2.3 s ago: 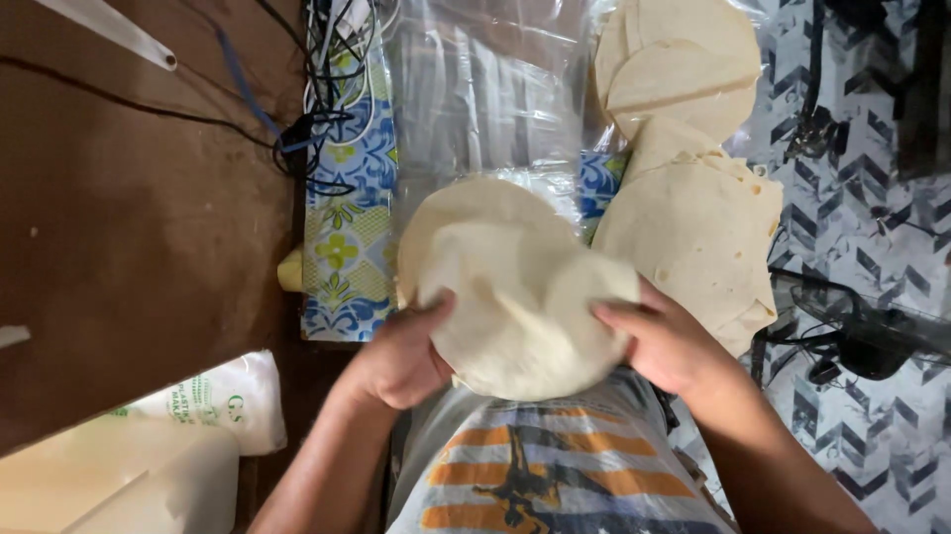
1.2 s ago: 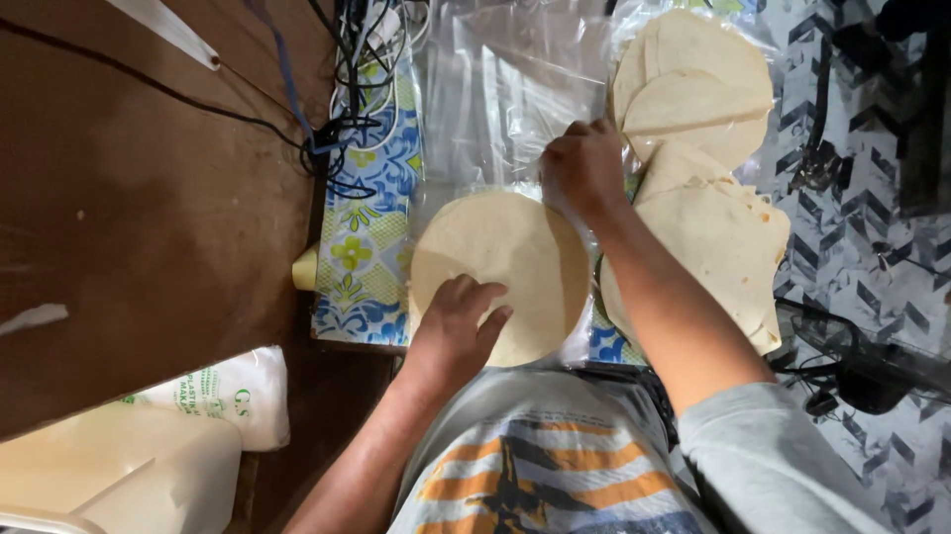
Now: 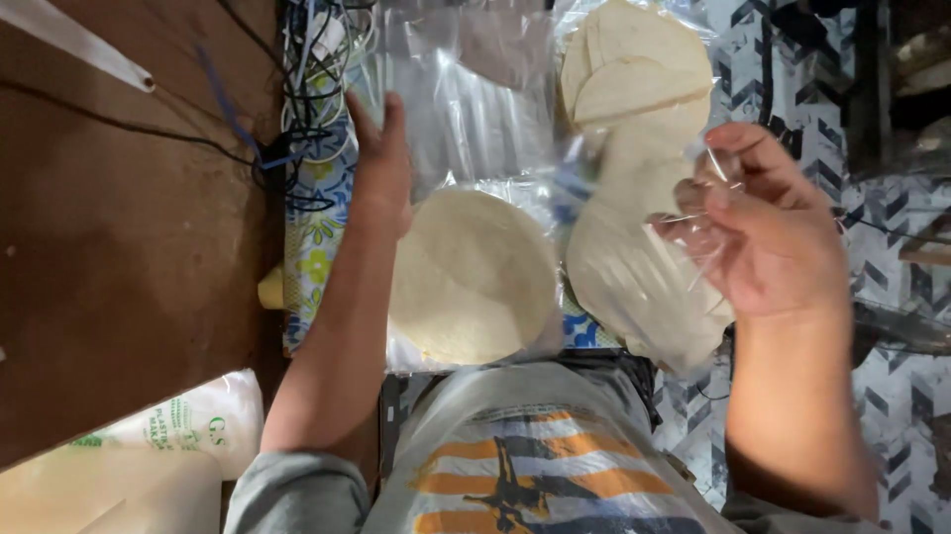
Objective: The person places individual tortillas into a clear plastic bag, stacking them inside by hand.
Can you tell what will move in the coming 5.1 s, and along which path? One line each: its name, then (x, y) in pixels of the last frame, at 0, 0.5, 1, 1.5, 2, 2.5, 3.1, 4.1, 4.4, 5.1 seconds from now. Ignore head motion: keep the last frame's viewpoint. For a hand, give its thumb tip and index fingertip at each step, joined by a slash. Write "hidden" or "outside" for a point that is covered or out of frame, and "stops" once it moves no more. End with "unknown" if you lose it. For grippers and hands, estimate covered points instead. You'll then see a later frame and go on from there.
round pale tortilla: (648, 264) (648, 264) (648, 264) (648, 264) (648, 264) (648, 264) (648, 264) (677, 253) (677, 252) (670, 258)
clear plastic sheet: (646, 245) (562, 247) (465, 273) (464, 275) (461, 275) (474, 275) stops
clear plastic sheet: hidden hidden hidden hidden hidden hidden hidden (625, 335) (624, 335) (680, 299)
left hand: (394, 112)/(351, 102) (474, 238)/(469, 202) (405, 266)/(387, 268) (383, 310)/(375, 300) (376, 315)/(365, 306) (417, 288)/(406, 268) (497, 283)/(483, 238) (579, 322)/(583, 306) (579, 320)/(598, 299) (582, 322)/(603, 292)
right hand: (716, 198)/(715, 142) (676, 174)/(655, 139) (544, 273)/(561, 237) (533, 323)/(547, 324) (473, 303)/(459, 261) (653, 315)/(656, 306) (584, 309)/(594, 308) (603, 303)/(606, 293) (616, 298)/(616, 291) (718, 263)/(709, 247)

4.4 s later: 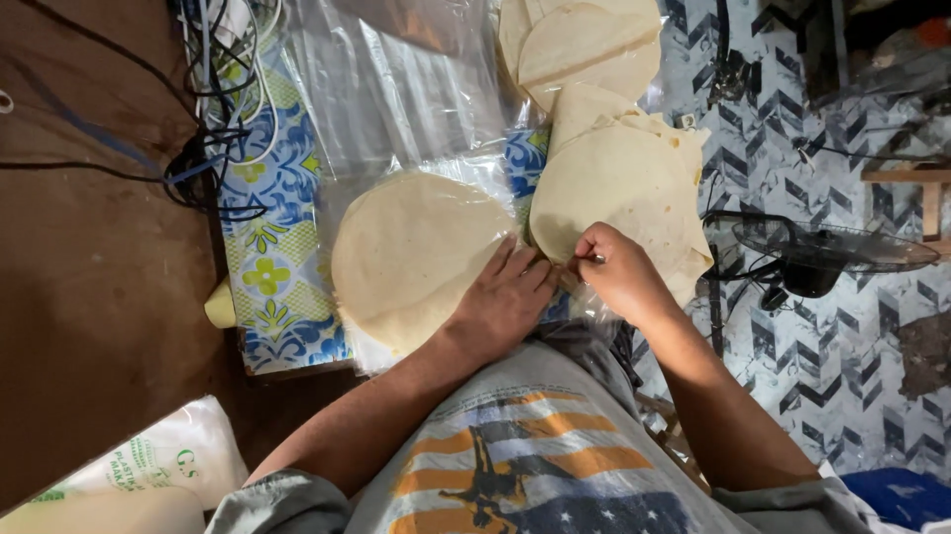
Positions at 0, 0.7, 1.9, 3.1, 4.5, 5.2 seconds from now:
round pale tortilla: (615, 212) (617, 217) (401, 273) (423, 272) stops
clear plastic sheet: (591, 300) (641, 256) (496, 312) (436, 287) (425, 266) (422, 268)
left hand: (543, 292)/(559, 268) (546, 294)/(564, 260) (341, 285)/(320, 251) (438, 282)/(415, 245) (369, 289)/(347, 257) (428, 290)/(419, 259)
right hand: (579, 264)/(579, 256) (675, 214)/(664, 198) (464, 229)/(469, 208) (507, 220)/(495, 246) (521, 284)/(515, 282) (549, 272)/(564, 241)

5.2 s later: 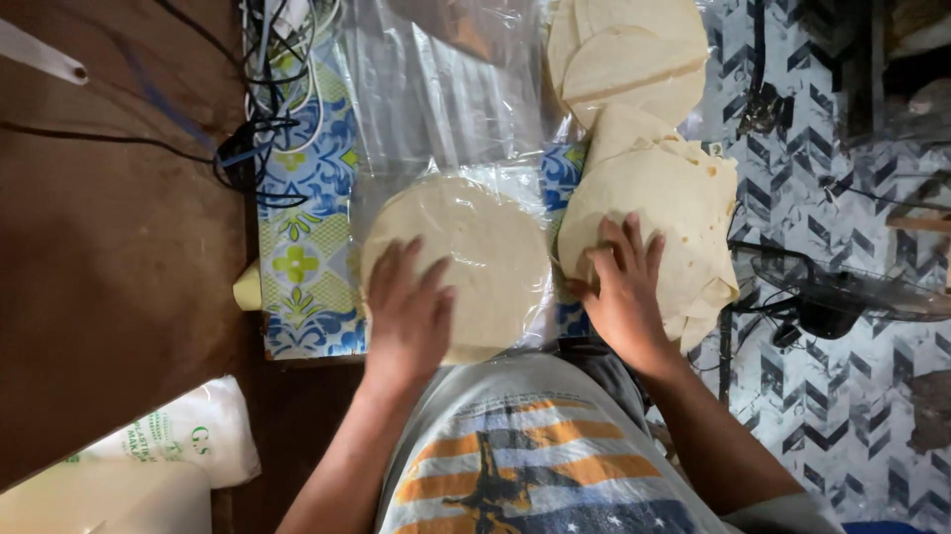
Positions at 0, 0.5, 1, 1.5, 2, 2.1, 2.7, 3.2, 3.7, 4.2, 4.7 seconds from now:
round tortilla with small brown specks: (645, 234) (706, 226) (749, 244) (431, 252) (453, 268) stops
clear plastic sheet: hidden hidden hidden hidden hidden hidden (436, 89) (530, 201) (458, 264) stops
left hand: (456, 285)/(451, 253) (487, 291)/(476, 244) (451, 282)/(455, 246) (391, 293)/(391, 277) (397, 310)/(380, 295) (398, 310)/(381, 298) (384, 301)/(353, 280) (434, 261)/(401, 185) (386, 262)/(343, 238) (373, 278)/(378, 259) (371, 271)/(367, 255)
right hand: (574, 280)/(594, 251) (789, 222)/(794, 215) (806, 216)/(813, 180) (504, 255)/(520, 224) (541, 287)/(541, 251) (532, 256)/(546, 227) (492, 92)/(486, 96) (581, 134)/(579, 151) (527, 256)/(544, 227) (526, 258)/(517, 240) (507, 265)/(511, 238)

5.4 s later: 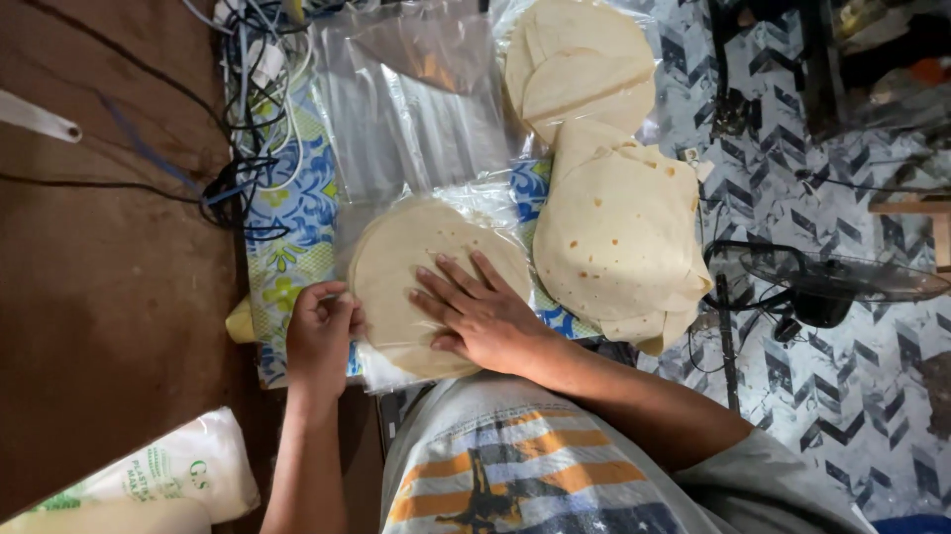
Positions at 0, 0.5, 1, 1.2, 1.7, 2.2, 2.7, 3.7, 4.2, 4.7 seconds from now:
round tortilla with brown spots: (617, 234) (617, 234) (617, 234) (617, 234) (617, 234) (617, 234) (617, 234) (630, 240) (637, 242) (638, 248)
clear plastic sheet: hidden hidden hidden hidden (710, 355) hidden hidden (623, 335) (628, 338) (651, 314)
left hand: (346, 297)/(342, 288) (350, 305)/(348, 289) (359, 310)/(345, 297) (357, 307)/(347, 304) (372, 317)/(368, 283) (407, 294)/(397, 252) (468, 304)/(439, 258) (541, 278)/(549, 262) (588, 275)/(585, 280) (586, 278)/(579, 259)
right hand: (430, 352)/(411, 292) (438, 345)/(413, 293) (435, 353)/(410, 293) (452, 340)/(434, 285) (672, 306)/(700, 325) (564, 314)/(567, 295) (560, 293)/(570, 293) (594, 282)/(599, 274) (608, 287)/(604, 284) (680, 262)/(678, 258)

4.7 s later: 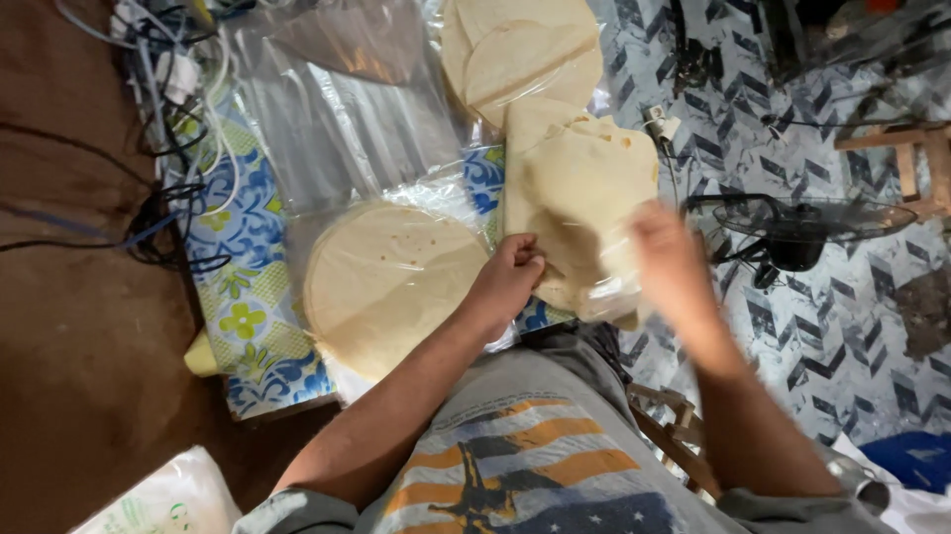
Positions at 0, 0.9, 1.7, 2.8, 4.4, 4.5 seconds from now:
round tortilla with brown spots: (591, 223) (578, 218) (588, 218) (597, 222) (814, 305) (730, 292)
clear plastic sheet: (615, 288) (629, 301) (558, 325) (579, 331) (834, 411) (747, 398)
left hand: (546, 260)/(538, 241) (521, 240)/(526, 237) (526, 256)/(535, 225) (538, 270)/(547, 258) (534, 202)/(515, 153) (488, 230)/(485, 205)
right hand: (636, 231)/(634, 226) (641, 268)/(659, 246) (551, 285)/(543, 280) (559, 273)/(552, 273) (876, 304)/(857, 315) (756, 308)/(737, 276)

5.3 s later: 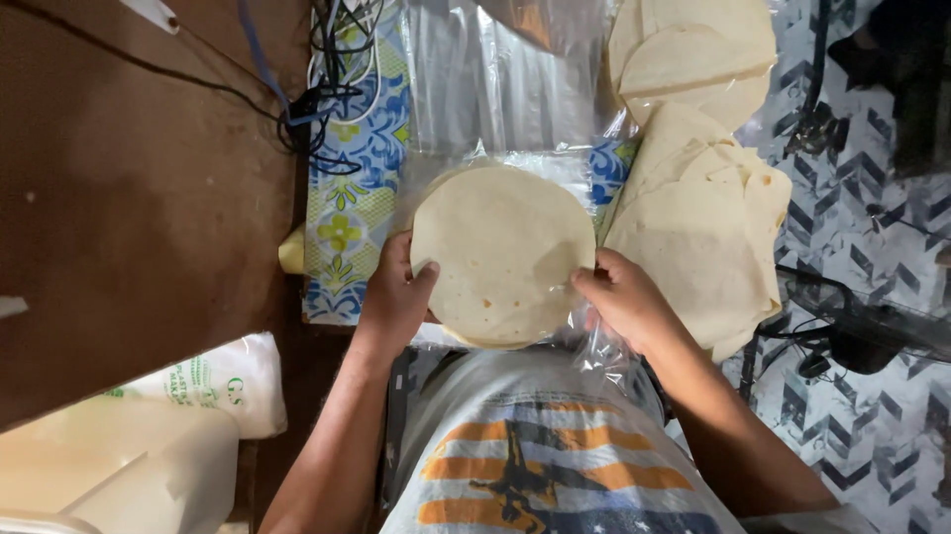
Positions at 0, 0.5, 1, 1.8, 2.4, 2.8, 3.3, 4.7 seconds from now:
round pale tortilla: (684, 264) (684, 264) (684, 264) (684, 264) (684, 264) (684, 264) (696, 259) (494, 260)
clear plastic sheet: (597, 338) (640, 276) (576, 248) (497, 247) (492, 252) (493, 250) (493, 250) hidden
left hand: (433, 262)/(418, 233) (423, 254)/(402, 222) (482, 252)/(475, 246) (422, 259)/(427, 212) (412, 274)/(405, 216) (411, 272)/(417, 232) (404, 263)/(417, 234) (519, 282)/(509, 228)
right hand: (572, 274)/(574, 278) (700, 216)/(662, 209) (640, 215)/(603, 235) (577, 258)/(598, 221) (565, 290)/(561, 270) (609, 282)/(626, 255) (739, 274)/(733, 280) (548, 131)/(552, 100)

